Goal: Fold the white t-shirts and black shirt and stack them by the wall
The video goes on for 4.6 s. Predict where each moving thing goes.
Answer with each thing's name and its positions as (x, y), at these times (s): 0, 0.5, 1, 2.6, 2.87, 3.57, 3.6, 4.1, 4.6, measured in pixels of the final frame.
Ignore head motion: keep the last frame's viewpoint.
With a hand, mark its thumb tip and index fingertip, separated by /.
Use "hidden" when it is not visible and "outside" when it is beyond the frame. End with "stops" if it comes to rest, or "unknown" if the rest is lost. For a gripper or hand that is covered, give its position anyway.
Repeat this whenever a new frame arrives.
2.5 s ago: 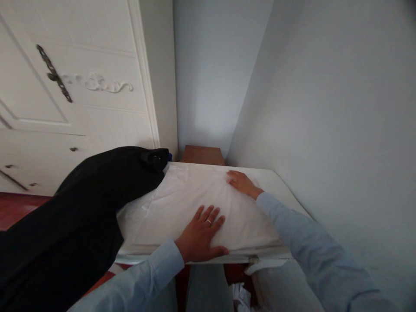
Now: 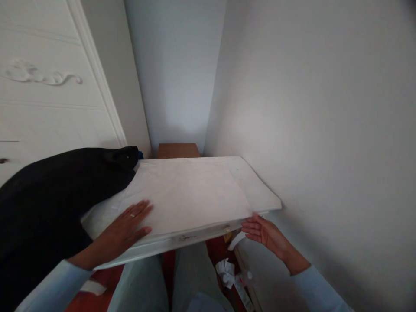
folded white t-shirt: (185, 192) (182, 194) (182, 198) (194, 207) (200, 214) (195, 217) (195, 217) (189, 220) (186, 223)
left hand: (149, 227)/(153, 208) (113, 242)/(109, 228) (99, 238)/(106, 231) unknown
right hand: (252, 213)/(247, 220) (248, 212)/(251, 214) (254, 218)/(251, 213) (241, 232)/(238, 231) (237, 257)/(230, 254) unknown

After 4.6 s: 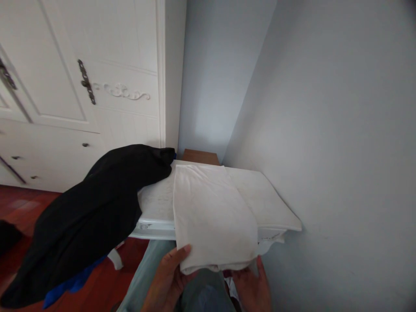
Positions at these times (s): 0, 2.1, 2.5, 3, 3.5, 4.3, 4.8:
folded white t-shirt: (213, 214) hidden hidden (252, 213) (251, 194) (250, 191) (250, 191)

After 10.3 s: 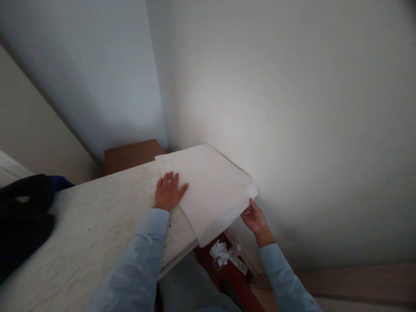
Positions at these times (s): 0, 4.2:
folded white t-shirt: (208, 186) (237, 291)
black collared shirt: (20, 221) outside
left hand: (186, 184)/(177, 175) outside

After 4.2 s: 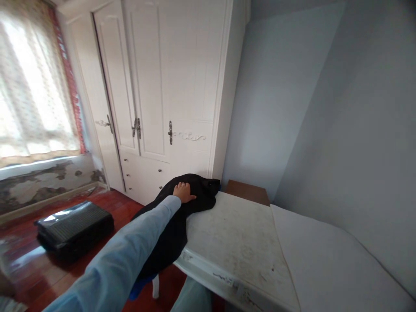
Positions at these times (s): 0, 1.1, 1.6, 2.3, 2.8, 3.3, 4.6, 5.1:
black collared shirt: (179, 221) outside outside (241, 278) (229, 251) outside (238, 270) (236, 273)
left hand: (195, 196)/(189, 186) outside (243, 266)/(240, 230) (170, 200)/(173, 198) (156, 168)/(168, 174) (163, 253)/(173, 255) (193, 204)/(191, 196) (176, 218)/(171, 213)

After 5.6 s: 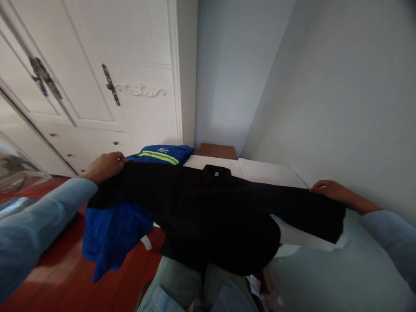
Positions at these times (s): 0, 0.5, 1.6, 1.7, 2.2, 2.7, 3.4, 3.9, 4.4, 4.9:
black collared shirt: (211, 221) (214, 219) (216, 216) (216, 215) (213, 218) (213, 218) (214, 221) (211, 215) (211, 212) (215, 216)
left hand: (128, 159)/(123, 162) (139, 160)/(136, 158) (207, 162)/(204, 163) (206, 161)/(204, 163) (202, 160)/(198, 161) unknown
right hand: (309, 188)/(316, 194) (299, 186)/(305, 187) (226, 164)/(226, 162) (225, 164)/(225, 162) (234, 163)/(233, 162) (266, 184)/(269, 186) (268, 177)/(273, 182) (283, 191)/(280, 190) (310, 209)/(300, 204) (321, 192)/(318, 195)

